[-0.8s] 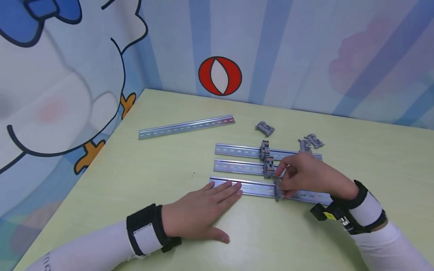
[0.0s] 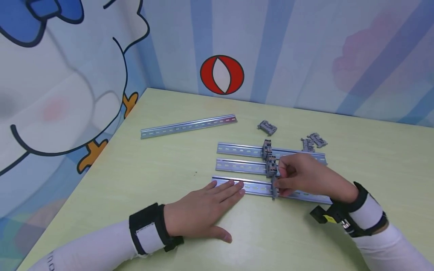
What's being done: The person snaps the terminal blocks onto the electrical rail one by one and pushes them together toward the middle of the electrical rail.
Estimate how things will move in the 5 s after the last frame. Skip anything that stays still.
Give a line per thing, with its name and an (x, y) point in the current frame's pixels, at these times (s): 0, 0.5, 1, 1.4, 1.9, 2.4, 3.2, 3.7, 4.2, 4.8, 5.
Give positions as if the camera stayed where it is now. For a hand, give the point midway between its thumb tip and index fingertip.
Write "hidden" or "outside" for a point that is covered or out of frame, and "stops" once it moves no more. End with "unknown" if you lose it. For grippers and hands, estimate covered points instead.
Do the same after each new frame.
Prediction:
gray terminal block: (308, 145) (308, 145) (308, 145) (308, 144) (322, 145) (332, 152) (342, 163) (341, 168) (340, 184) (338, 197) (338, 197)
gray terminal block: (318, 140) (318, 140) (318, 140) (318, 140) (329, 138) (340, 144) stops
right hand: (275, 180) (291, 160) (311, 140) (300, 147) (316, 150) (325, 154) (327, 159) (327, 164) (325, 177) (325, 189) (324, 189)

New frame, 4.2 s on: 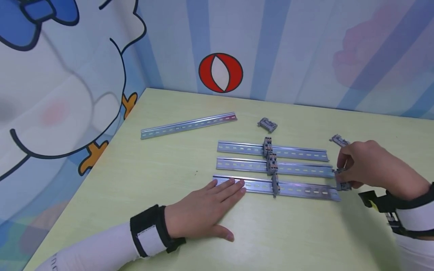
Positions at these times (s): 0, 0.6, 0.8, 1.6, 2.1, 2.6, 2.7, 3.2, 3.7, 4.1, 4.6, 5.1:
gray terminal block: (342, 181) (339, 194) (339, 194) (337, 191) (335, 190) (336, 190) (335, 189) (323, 188) (305, 187) (289, 185) (280, 184) (276, 184)
right hand: (326, 174) (327, 186) (326, 185) (324, 184) (321, 179) (327, 179) (327, 179) (318, 179) (301, 178) (285, 177) (277, 176) (275, 177)

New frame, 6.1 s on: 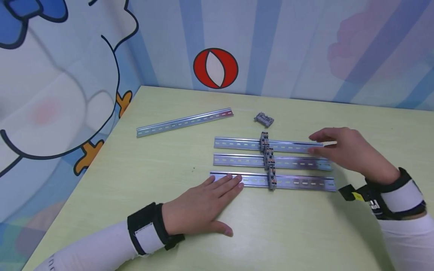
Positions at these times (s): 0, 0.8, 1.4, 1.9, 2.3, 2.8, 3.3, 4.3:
gray terminal block: hidden (345, 146) (343, 153) (343, 157) (346, 162) (347, 173) (338, 182) (334, 181)
right hand: (300, 144) (334, 148) (333, 154) (333, 155) (334, 158) (333, 169) (326, 176) (320, 171)

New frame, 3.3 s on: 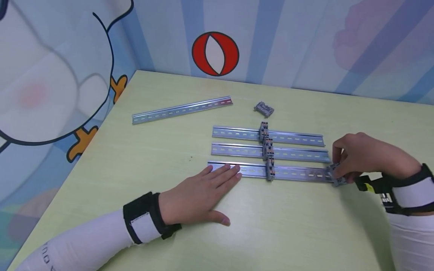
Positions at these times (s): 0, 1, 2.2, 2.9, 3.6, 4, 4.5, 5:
gray terminal block: (336, 175) (332, 174) (329, 172) (303, 171) (285, 170) (277, 170) (281, 171) (280, 170)
right hand: (324, 169) (318, 164) (320, 163) (297, 163) (282, 164) (273, 165) stops

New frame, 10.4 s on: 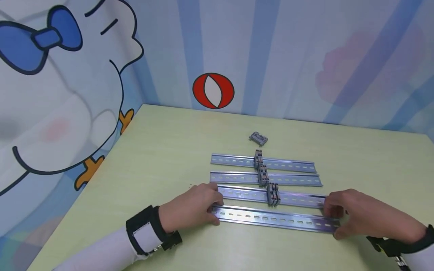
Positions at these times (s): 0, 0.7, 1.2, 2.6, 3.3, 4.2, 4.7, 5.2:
slotted metal rail: (275, 219) (268, 223) (265, 214) stops
gray terminal block: (258, 139) (258, 139) (258, 139) (267, 138) (306, 170) (330, 205) stops
left hand: (218, 211) (228, 215) (238, 235) (237, 232) (237, 226) stops
right hand: (320, 220) (311, 209) (278, 152) (263, 136) (297, 163) (321, 196) stops

